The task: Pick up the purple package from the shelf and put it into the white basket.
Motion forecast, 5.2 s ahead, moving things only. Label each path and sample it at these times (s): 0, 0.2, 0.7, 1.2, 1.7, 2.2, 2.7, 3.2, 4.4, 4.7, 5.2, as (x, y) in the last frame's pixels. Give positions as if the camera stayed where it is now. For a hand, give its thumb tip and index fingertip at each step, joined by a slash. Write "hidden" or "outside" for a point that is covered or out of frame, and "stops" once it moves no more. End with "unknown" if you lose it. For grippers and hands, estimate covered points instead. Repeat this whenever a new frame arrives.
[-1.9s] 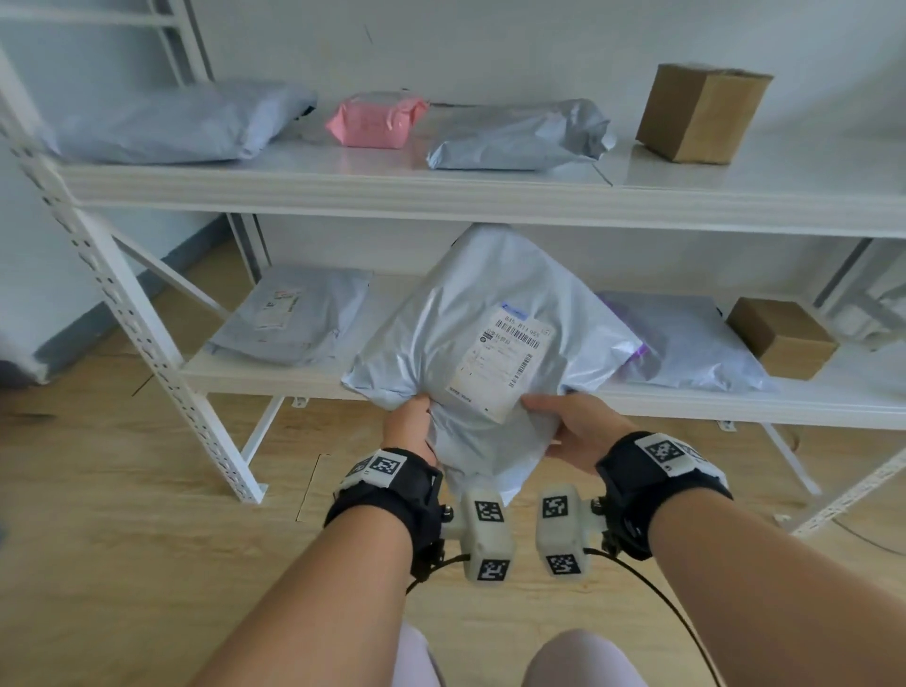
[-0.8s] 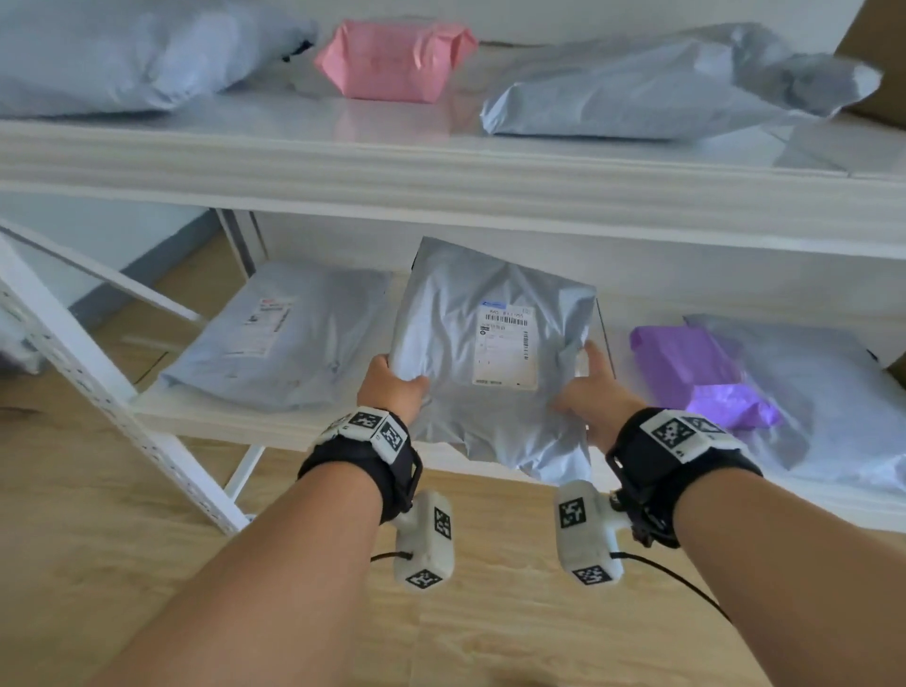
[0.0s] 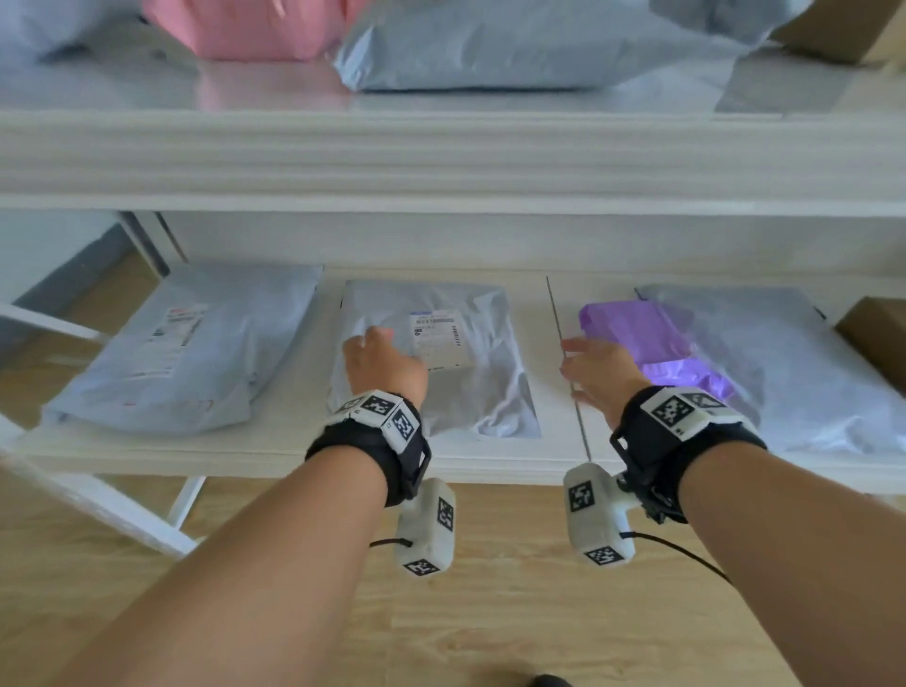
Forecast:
purple package: (648, 344) (648, 344) (635, 342) (619, 368) (644, 375) (652, 412) (665, 580) (691, 614) (770, 576) outside hidden
left hand: (406, 359)/(390, 337) (519, 347)/(523, 336) (554, 373)/(558, 371) (550, 384)/(557, 382) (616, 374)/(614, 396) (650, 407)/(646, 407) (669, 600)/(677, 497) (636, 540)/(505, 470) (776, 552)/(727, 527) outside/(888, 499) unknown
right hand: (567, 370)/(558, 347) (649, 362)/(636, 339) (616, 380)/(652, 337) (627, 391)/(669, 361) (717, 383)/(669, 377) (737, 408)/(700, 424) (732, 607)/(720, 537) outside (828, 607)/(778, 572) outside unknown

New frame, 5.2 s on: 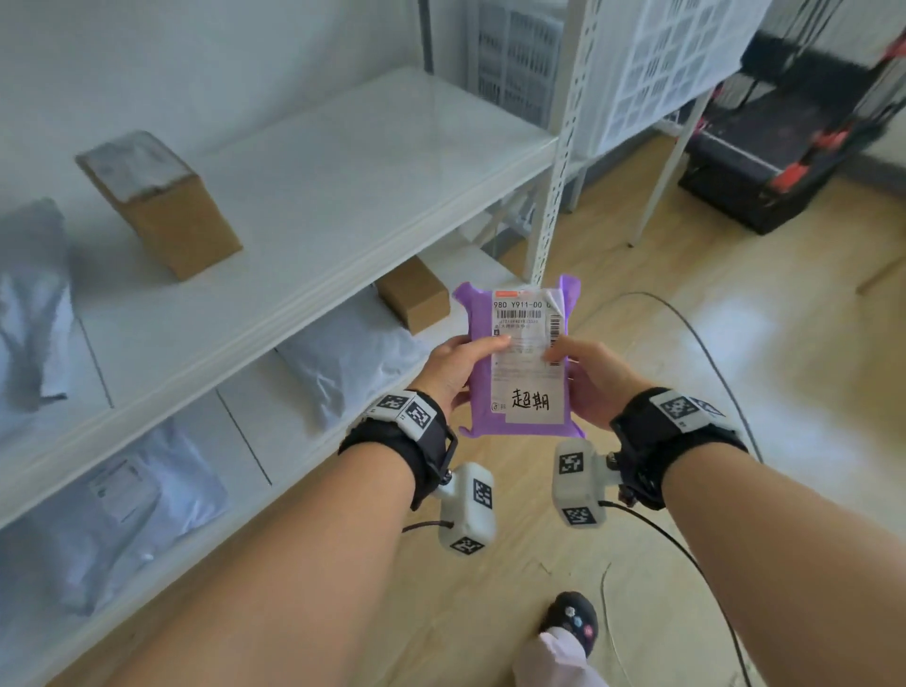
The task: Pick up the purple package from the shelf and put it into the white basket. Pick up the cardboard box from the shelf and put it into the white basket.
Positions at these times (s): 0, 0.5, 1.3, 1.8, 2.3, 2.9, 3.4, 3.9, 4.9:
purple package: (521, 360) (759, 202) outside outside outside outside outside outside hidden
left hand: (508, 339)/(501, 342) (756, 178)/(731, 188) outside outside outside outside outside outside outside
right hand: (541, 361)/(529, 353) (796, 189)/(771, 203) outside outside outside outside outside outside outside

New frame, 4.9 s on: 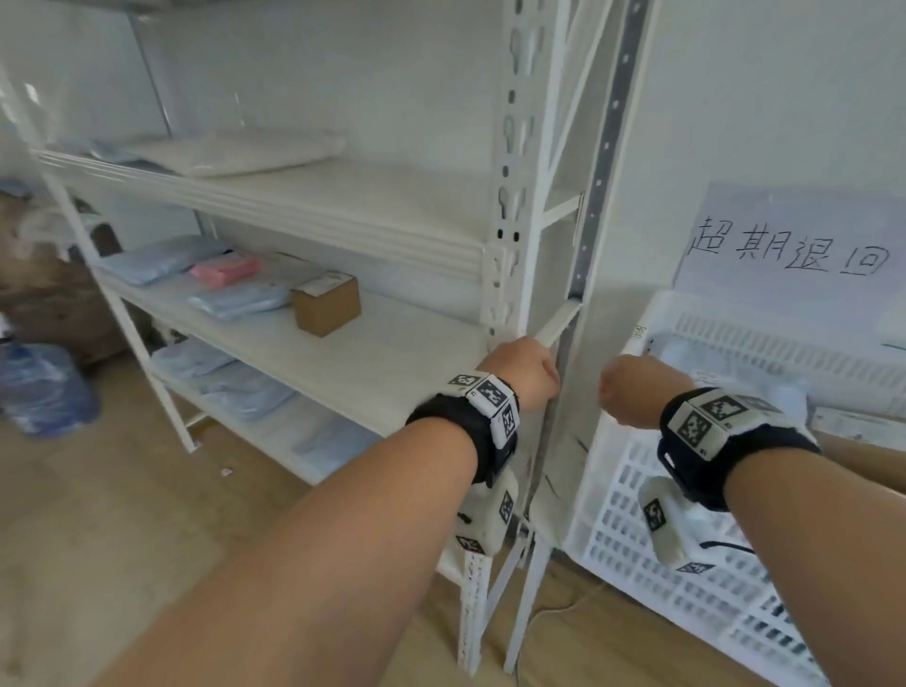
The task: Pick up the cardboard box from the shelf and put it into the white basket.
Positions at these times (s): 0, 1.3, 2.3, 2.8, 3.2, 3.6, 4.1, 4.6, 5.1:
gray mailer bag with white label: (337, 443) (337, 443) (337, 443) (337, 443) (301, 438) (263, 439) (217, 438) (177, 465) (241, 453)
left hand: (546, 379)/(553, 387) (230, 400)/(233, 403) (280, 418)/(272, 421) (315, 450)/(314, 456) (281, 464)/(279, 464) (248, 418)/(248, 433) (202, 410)/(219, 401) (219, 417)/(212, 420) (216, 434)/(225, 422)
right hand: (609, 392)/(611, 403) (286, 414)/(291, 419) (301, 441)/(316, 437) (308, 492)/(336, 458) (278, 496)/(311, 456) (278, 438)/(279, 439) (265, 426)/(262, 420) (199, 449)/(220, 441) (267, 481)/(272, 486)

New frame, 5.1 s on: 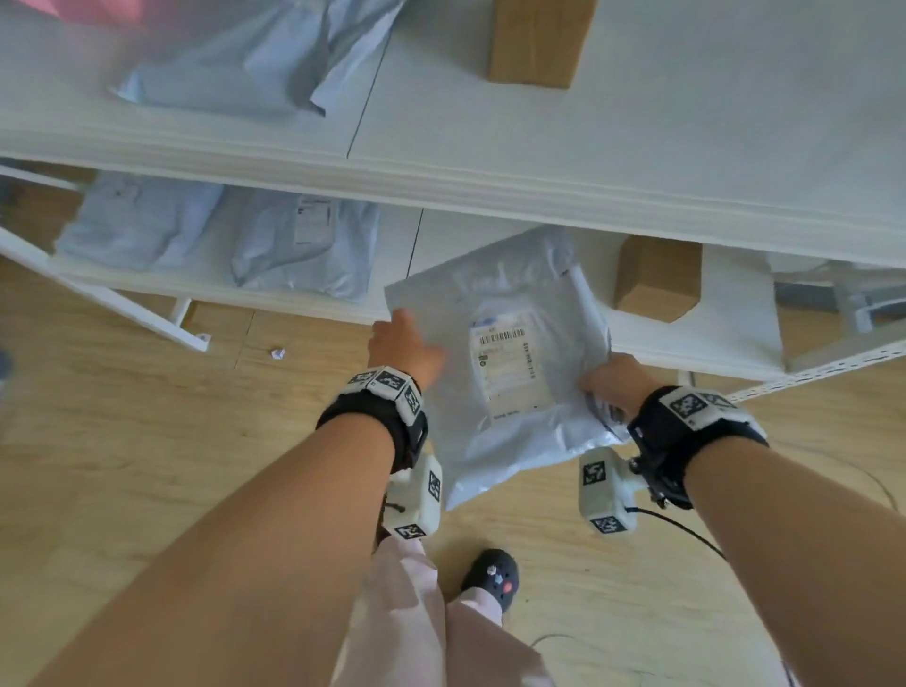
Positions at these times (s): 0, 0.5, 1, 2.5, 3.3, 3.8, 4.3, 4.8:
gray mailer bag with white label: (507, 361) (475, 303) (464, 275) (459, 262) stops
flat cardboard box: (658, 278) (658, 278) (658, 278) (645, 315) (665, 354) (598, 446) (631, 323) (621, 278)
left hand: (438, 349)/(417, 321) (433, 337)/(411, 312) (429, 274)/(392, 247) (586, 350)/(573, 305) (659, 370)/(609, 349) (613, 435)/(598, 382) (621, 327)/(597, 336) (603, 292)/(600, 276)
right hand: (588, 383)/(588, 385) (520, 344)/(531, 342) (509, 295)/(529, 279) (632, 344)/(668, 306) (724, 269)/(707, 293) (641, 449)/(629, 376) (651, 339)/(646, 360) (636, 298)/(630, 307)

